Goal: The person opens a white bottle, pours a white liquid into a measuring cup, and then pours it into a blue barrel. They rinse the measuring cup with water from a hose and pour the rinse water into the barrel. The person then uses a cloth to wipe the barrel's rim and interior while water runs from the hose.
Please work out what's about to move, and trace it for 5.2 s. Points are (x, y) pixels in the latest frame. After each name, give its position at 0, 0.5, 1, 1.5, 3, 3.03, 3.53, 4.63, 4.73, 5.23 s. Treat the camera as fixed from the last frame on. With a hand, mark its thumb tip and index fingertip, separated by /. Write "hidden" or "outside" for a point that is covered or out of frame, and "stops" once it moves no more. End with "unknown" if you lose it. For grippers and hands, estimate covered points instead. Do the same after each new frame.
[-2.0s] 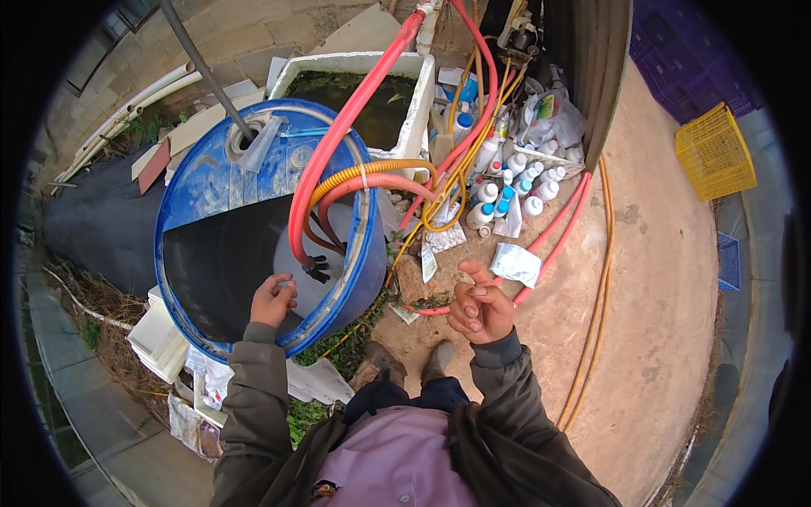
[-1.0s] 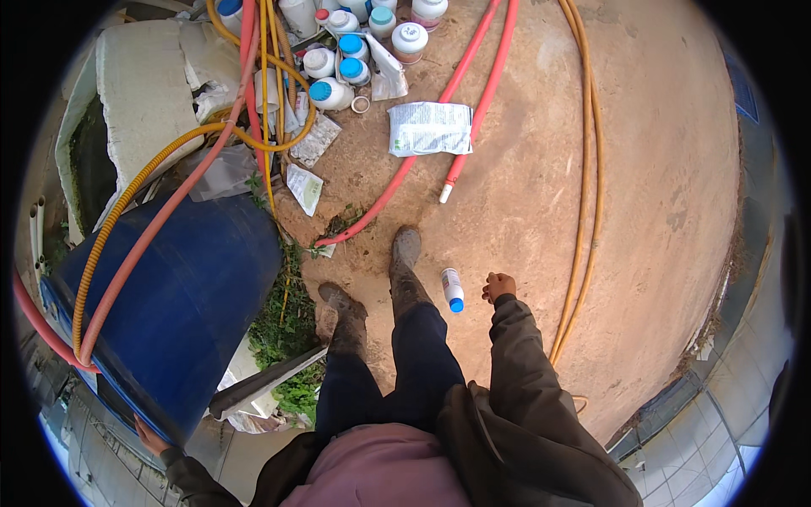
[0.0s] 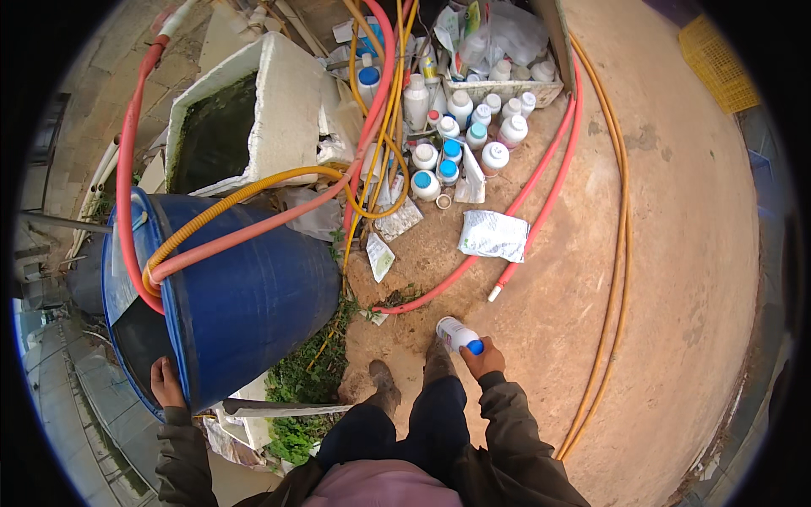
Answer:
white bottle with purple label: (456, 335) (119, 341) (95, 346) (99, 338) hidden hidden (79, 330) (41, 292) (70, 298) (75, 292)
blue bottle cap: (475, 346) (80, 334) (66, 367) (67, 345) hidden hidden hidden hidden hidden (40, 256)
left hand: (162, 358)/(165, 357) (164, 364)/(105, 318) (86, 359)/(79, 353) (78, 364)/(80, 340) unknown
right hand: (460, 350)/(477, 344) (82, 409)/(57, 340) (123, 289)/(134, 276) (160, 298)/(168, 290) unknown

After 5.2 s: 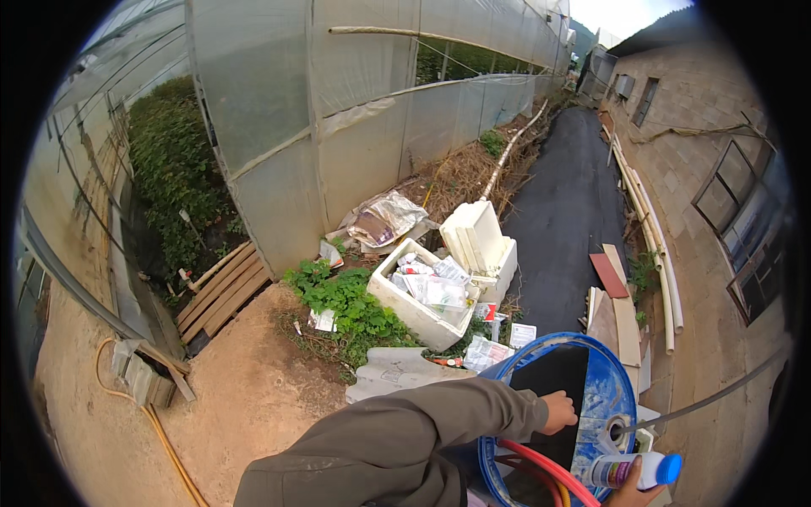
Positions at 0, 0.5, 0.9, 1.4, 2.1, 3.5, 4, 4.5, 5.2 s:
white bottle with purple label: (626, 472) (628, 457) (628, 444) (577, 447) (566, 474) (530, 473) (530, 460) (533, 461) (538, 469)
blue bottle cap: (669, 469) (653, 455) (635, 454) (611, 452) (597, 479) (602, 485) (595, 470) stops
light blue utility knife: (603, 475) (603, 475) (603, 475) (603, 475) (603, 475) (603, 475) (602, 472) (616, 479) (570, 473)
left hand: (566, 422)/(568, 420) (565, 414)/(572, 406) (557, 422)/(562, 403) (554, 461)/(579, 431) (544, 483)/(572, 457) (512, 481)/(540, 460) (517, 475)/(537, 447) (519, 476)/(538, 448) (520, 480)/(545, 453)
right hand: (644, 461)/(659, 463) (655, 451)/(657, 440) (648, 438)/(649, 438) (617, 450)/(617, 440) (587, 469)/(595, 474) (584, 491)/(606, 479) (598, 470)/(601, 472) (609, 482)/(615, 475) (572, 482)/(576, 468)

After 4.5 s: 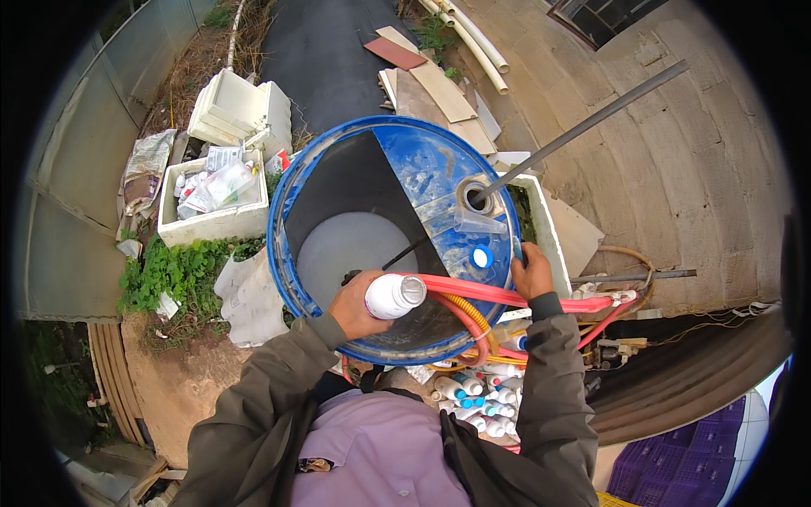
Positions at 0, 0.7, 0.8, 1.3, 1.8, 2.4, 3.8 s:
light blue utility knife: (518, 251) (431, 295) (429, 296) (432, 301) (428, 305) (428, 309) (414, 308)
left hand: (390, 322)/(386, 278) (395, 327)/(397, 281) (394, 326)/(397, 281) (392, 326)/(397, 286) (392, 321)/(396, 282) (392, 317)/(391, 279) (388, 305)/(380, 272)
right hand: (510, 260)/(513, 248) (447, 306)/(441, 285) (449, 309)/(441, 287) (454, 313)/(445, 294) (440, 312)/(441, 310) (434, 319)/(435, 317) (417, 310)/(427, 319)

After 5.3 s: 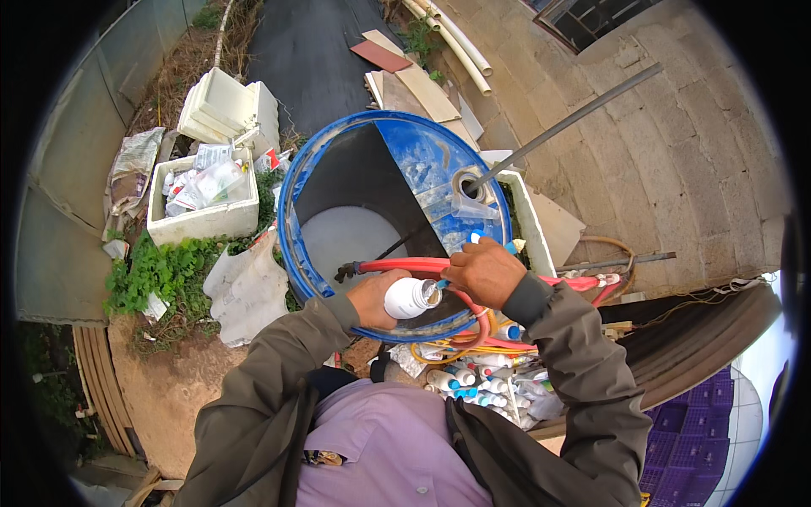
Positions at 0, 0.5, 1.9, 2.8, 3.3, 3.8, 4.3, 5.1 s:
white bottle with purple label: (409, 298) (408, 298) (364, 277) (369, 274) (340, 223) (346, 190) (376, 150) (457, 117)
clear plastic measuring cup: (474, 209) (474, 209) (474, 209) (462, 209) (408, 247) (461, 237) (489, 228) (531, 237)
light blue utility knife: (445, 284) (442, 283) (492, 221) (460, 200) (460, 200) (460, 200) hidden hidden
left hand: (399, 323)/(410, 279) (397, 321)/(410, 279) (380, 303)/(357, 254) (387, 300)/(361, 254) (363, 258)/(331, 202) (362, 235)/(338, 165) (371, 207)/(365, 115) (413, 177)/(455, 81)
right hand: (455, 284)/(458, 279) (454, 284)/(456, 280) (475, 227)/(471, 216) (466, 220)/(463, 196) (408, 260)/(411, 242) (454, 239)/(434, 211) (470, 240)/(457, 187) (512, 251)/(498, 177)

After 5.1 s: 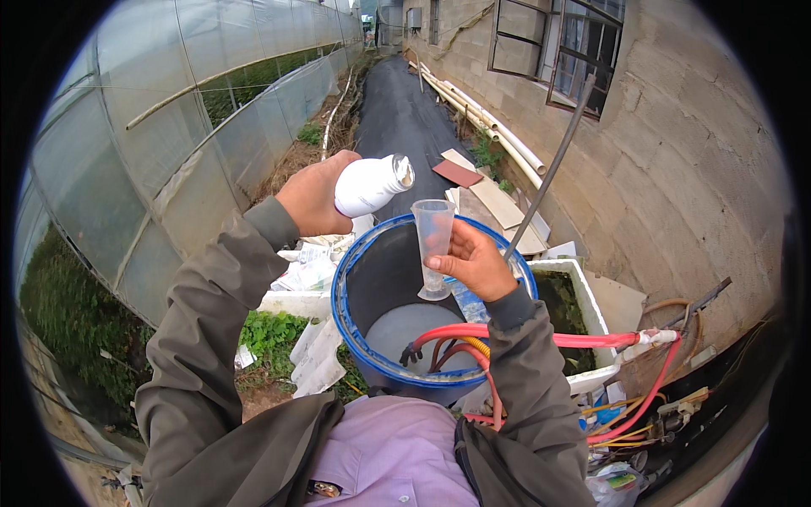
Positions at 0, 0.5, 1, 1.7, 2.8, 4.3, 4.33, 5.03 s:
white bottle with purple label: (369, 185) (377, 180) (382, 166) (388, 167) (389, 169) (389, 166) (389, 166) (387, 180)
clear plastic measuring cup: (433, 246) (433, 236) (432, 227) (428, 229) stops
left hand: (350, 218)/(363, 168) (349, 205)/(372, 160) (351, 193)/(377, 146) (357, 190)/(385, 144) (355, 189)/(387, 142) (354, 179)/(389, 136) (354, 179)/(389, 136) (364, 204)/(384, 157)
right hand: (430, 262)/(429, 220) (427, 255)/(433, 210) (423, 248)/(436, 201) (418, 251)/(430, 203) (419, 251)/(430, 203) stops

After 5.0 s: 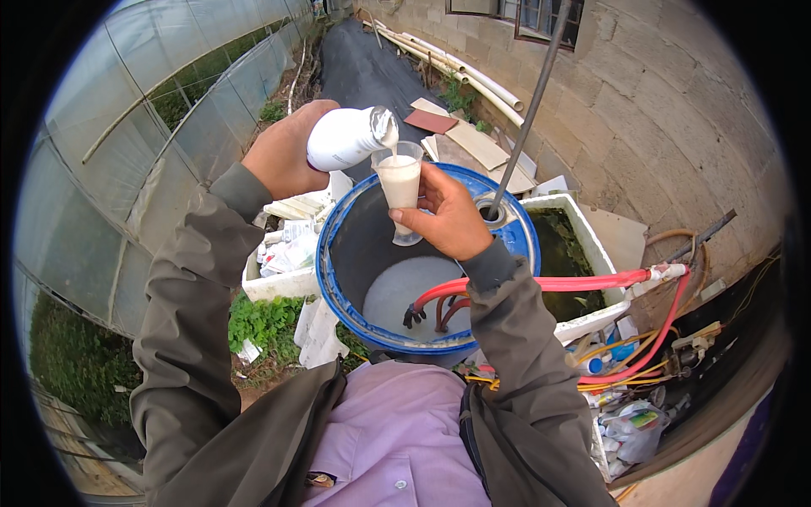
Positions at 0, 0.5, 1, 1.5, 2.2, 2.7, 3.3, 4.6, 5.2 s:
white bottle with purple label: (347, 138) (369, 236) (358, 248) (350, 249) (351, 253) (352, 255) (359, 253) (367, 251) (369, 250)
blue bottle cap: hidden (494, 256) (494, 256) (494, 256) (494, 256) (476, 241) (451, 221) (401, 268) (419, 281)
clear plastic measuring cup: (400, 189) (402, 238) (400, 271) (382, 232) (422, 250) (437, 235) stops
left hand: (326, 170)/(339, 113) (370, 259)/(360, 220) (367, 265)/(348, 236) (366, 265)/(342, 238) (365, 268)/(342, 241) (366, 270)/(343, 241) (369, 269)/(353, 241) (371, 266)/(356, 242) (374, 263)/(357, 238)
right hand: (394, 216)/(397, 160) (408, 266)/(411, 233) (421, 295)/(420, 270) (414, 252)/(407, 232) (457, 259)/(437, 247) (481, 256)/(472, 227) (447, 232)/(448, 220) (400, 268)/(403, 264) (413, 276)/(420, 266)

